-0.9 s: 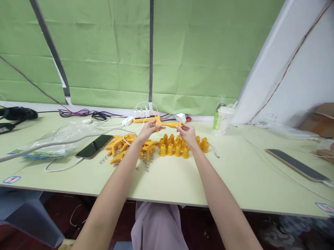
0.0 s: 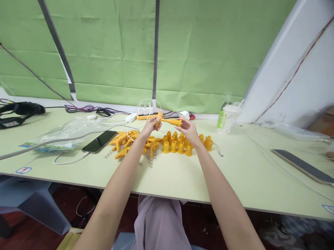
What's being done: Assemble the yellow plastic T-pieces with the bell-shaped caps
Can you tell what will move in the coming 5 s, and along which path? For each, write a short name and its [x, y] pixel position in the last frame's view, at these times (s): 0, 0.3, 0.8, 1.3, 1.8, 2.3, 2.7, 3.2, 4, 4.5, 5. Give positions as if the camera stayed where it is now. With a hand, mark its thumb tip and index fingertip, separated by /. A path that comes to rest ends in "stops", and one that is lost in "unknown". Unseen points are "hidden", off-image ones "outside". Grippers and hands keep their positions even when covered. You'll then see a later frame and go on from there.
yellow T-handle corkscrew: [160, 117] [161, 114] [177, 118] [184, 119] [182, 121] [182, 121] [182, 122] [182, 122] [183, 123] [183, 122] [199, 118]
yellow bell-shaped cap: [176, 122] [167, 130] [165, 130] [167, 122] [167, 123] [166, 124] [165, 124] [166, 124] [166, 124] [166, 123] [187, 121]
left hand: [162, 118]/[162, 120] [162, 115]/[160, 117] [172, 120]/[172, 116] [168, 127]/[167, 120] [166, 129]/[164, 121] [166, 130]/[165, 122] [165, 129]/[164, 121] [165, 129]/[164, 121] [166, 129]/[165, 121] [166, 128]/[164, 121] [154, 130]/[154, 127]
right hand: [176, 127]/[177, 120] [174, 125]/[172, 122] [175, 120]/[174, 119] [184, 117]/[181, 120] [182, 119]/[180, 124] [182, 119]/[181, 124] [180, 122]/[179, 123] [179, 123]/[179, 123] [177, 125]/[180, 124] [177, 125]/[180, 124] [198, 117]/[197, 120]

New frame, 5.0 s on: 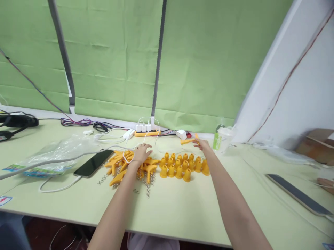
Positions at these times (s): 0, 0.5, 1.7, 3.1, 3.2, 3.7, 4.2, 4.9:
yellow T-handle corkscrew: [195, 139] [199, 148] [198, 153] stops
yellow bell-shaped cap: [185, 142] [189, 148] [188, 151] stops
yellow T-handle corkscrew: hidden hidden [151, 148] [155, 143] [154, 143] [161, 147] stops
yellow bell-shaped cap: [187, 175] [187, 175] [188, 175] [181, 151] [183, 150] [178, 154] stops
left hand: [152, 151]/[152, 148] [143, 154]/[141, 149] [154, 140]/[152, 142] [158, 143]/[155, 139] [157, 142]/[155, 138] [164, 148]/[161, 143] stops
right hand: [195, 139]/[194, 141] [198, 146]/[200, 149] [188, 178]/[188, 172] [179, 153]/[179, 148] [181, 152]/[181, 147] [176, 156]/[178, 151] stops

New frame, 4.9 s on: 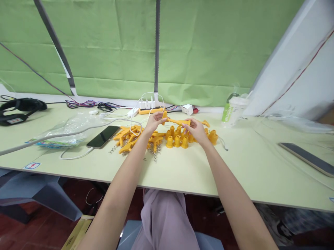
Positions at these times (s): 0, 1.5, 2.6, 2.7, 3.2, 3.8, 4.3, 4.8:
yellow T-handle corkscrew: [165, 117] [163, 116] [164, 114] [164, 113] [176, 121] [195, 115] [192, 120] [192, 120]
yellow bell-shaped cap: [185, 123] [182, 122] [180, 122] [180, 122] [167, 140] [175, 118] stops
left hand: [169, 118]/[166, 115] [166, 117]/[164, 114] [167, 117]/[165, 113] [167, 115]/[165, 111] [181, 120]/[178, 108] [176, 120]/[175, 118] [172, 117]/[171, 117] [173, 118]/[173, 117]
right hand: [183, 125]/[184, 122] [187, 121]/[184, 123] [186, 122]/[183, 127] [186, 122]/[182, 126] [177, 124]/[174, 121] [194, 116]/[196, 116] [186, 121]/[188, 120] [185, 123]/[188, 120]

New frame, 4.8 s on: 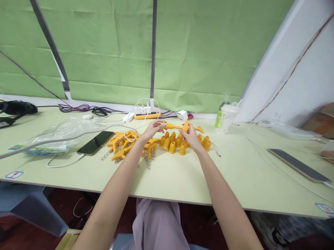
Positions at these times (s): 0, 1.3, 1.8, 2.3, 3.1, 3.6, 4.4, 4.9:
yellow T-handle corkscrew: [185, 127] [183, 127] [207, 127] [204, 131] [204, 131] [204, 131] hidden hidden
yellow bell-shaped cap: [168, 126] [166, 124] [193, 129] [193, 130] [193, 130] [193, 130] hidden hidden
yellow T-handle corkscrew: [149, 147] [149, 147] [149, 147] [149, 147] [149, 147] [148, 150] [181, 119] [179, 122]
yellow bell-shaped cap: [166, 144] [166, 144] [166, 144] [165, 148] [161, 160] [167, 145] [177, 125] [176, 127]
left hand: [167, 124]/[167, 123] [166, 123]/[165, 120] [170, 141]/[170, 136] [171, 146]/[168, 141] [152, 133]/[151, 130] [142, 126]/[141, 124] [160, 122]/[178, 124] [181, 132]/[176, 121]
right hand: [179, 129]/[183, 126] [187, 122]/[184, 125] [207, 124]/[209, 125] unknown

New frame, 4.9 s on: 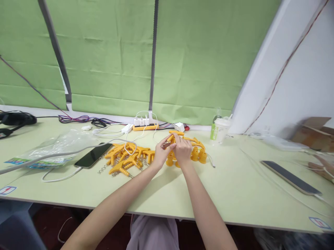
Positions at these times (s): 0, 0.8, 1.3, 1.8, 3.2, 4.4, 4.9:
yellow T-handle corkscrew: [175, 135] [165, 133] [172, 136] [180, 136] [175, 137] stops
yellow bell-shaped cap: [172, 141] [168, 143] [170, 148] [153, 132] [157, 138] stops
left hand: [177, 145]/[173, 134] [165, 136]/[165, 132] [169, 141]/[170, 136] [149, 131]/[149, 126] [157, 141]/[155, 135] stops
right hand: [175, 141]/[173, 133] [167, 144]/[168, 129] [173, 136]/[173, 133] [177, 135]/[178, 135] [176, 135]/[172, 134] [174, 137]/[174, 137] [174, 138]/[175, 134]

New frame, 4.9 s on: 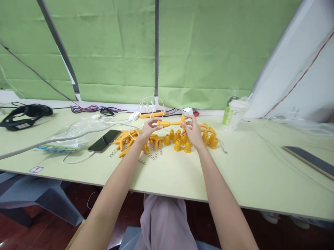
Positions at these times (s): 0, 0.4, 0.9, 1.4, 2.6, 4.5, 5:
right hand: [182, 123]/[183, 118] [184, 123]/[181, 119] [180, 123]/[181, 126] [180, 122]/[181, 124] stops

